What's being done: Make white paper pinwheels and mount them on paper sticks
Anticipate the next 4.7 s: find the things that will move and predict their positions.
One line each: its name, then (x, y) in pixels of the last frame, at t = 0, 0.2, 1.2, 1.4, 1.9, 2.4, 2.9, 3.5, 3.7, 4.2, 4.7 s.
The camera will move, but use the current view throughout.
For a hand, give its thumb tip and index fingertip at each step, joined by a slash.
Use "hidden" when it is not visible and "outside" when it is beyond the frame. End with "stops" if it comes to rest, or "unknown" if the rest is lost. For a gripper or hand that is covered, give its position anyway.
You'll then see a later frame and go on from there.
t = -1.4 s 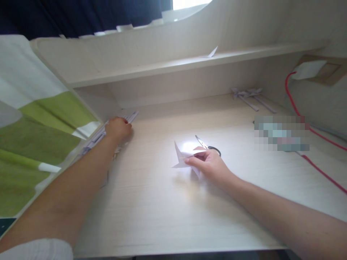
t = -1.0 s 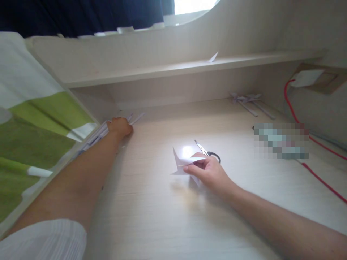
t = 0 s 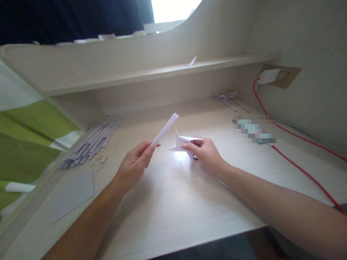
rolled white paper stick: (162, 133) (166, 142) (168, 153) (167, 153) (162, 149) (162, 149) (165, 152) stops
left hand: (155, 146)/(159, 148) (163, 154)/(165, 156) (166, 156)/(173, 158) (166, 155)/(167, 162) (160, 151)/(168, 154) (160, 153)/(166, 155) (163, 156)/(165, 159) stops
right hand: (181, 145)/(181, 147) (183, 142)/(184, 145) (183, 143)/(190, 148) (182, 145)/(189, 149) (178, 148)/(183, 150) (177, 150)/(182, 152) (178, 150)/(183, 152) (179, 149)/(182, 153) (178, 149)/(181, 153) (178, 149)/(181, 153) (178, 152)/(182, 153)

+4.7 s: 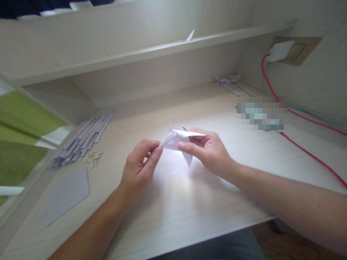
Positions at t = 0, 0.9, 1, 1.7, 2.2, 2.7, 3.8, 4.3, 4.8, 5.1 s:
white paper pinwheel head: (179, 140) (179, 141) (180, 144) (179, 145) (176, 149) (177, 151) (171, 154) (175, 143) (162, 138) (129, 108)
rolled white paper stick: (163, 144) (162, 145) (163, 148) (162, 147) (163, 146) (167, 147) hidden (147, 150) (150, 147) (138, 162)
left hand: (162, 150)/(164, 150) (162, 152)/(165, 149) (162, 153)/(165, 149) (160, 152)/(167, 148) (160, 154)/(164, 148) (160, 155)/(166, 150) (164, 157)/(167, 154) (157, 150)/(159, 142) (159, 153)/(162, 151) (159, 148)/(161, 148)
right hand: (178, 145)/(182, 145) (181, 137)/(184, 148) (180, 138)/(182, 150) (180, 146)/(180, 149) (178, 154)/(181, 156) (178, 155)/(181, 158) (180, 153)/(180, 160) (182, 140)/(179, 143) (180, 145)/(185, 146) (169, 156)/(171, 156)

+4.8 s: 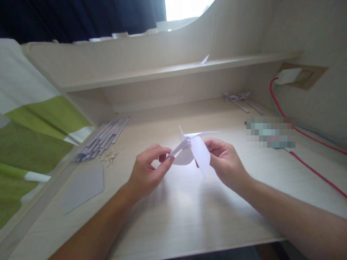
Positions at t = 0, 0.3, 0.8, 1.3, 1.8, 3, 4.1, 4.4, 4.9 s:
white paper pinwheel head: (192, 145) (168, 123) (158, 121) (157, 120) (182, 105) hidden (218, 97) stops
rolled white paper stick: (176, 151) (172, 160) (172, 159) (170, 157) (194, 138) hidden (224, 106) stops
left hand: (172, 158)/(175, 157) (173, 154)/(174, 154) (171, 151)/(174, 151) (167, 147)/(171, 148) (180, 158)/(180, 160) (170, 157)/(172, 158) (120, 127)/(117, 122) (114, 133)/(112, 130) (97, 192)/(95, 182)
right hand: (193, 153)/(197, 155) (181, 162)/(181, 163) (176, 175)/(186, 183) (178, 178)/(191, 186) (200, 160)/(211, 170) unknown

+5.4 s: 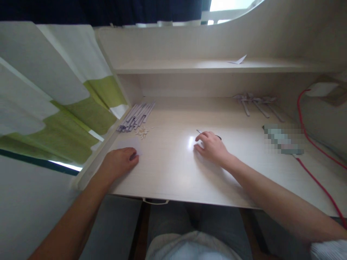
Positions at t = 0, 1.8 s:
right hand: (197, 145)/(196, 142) (162, 157)/(160, 154)

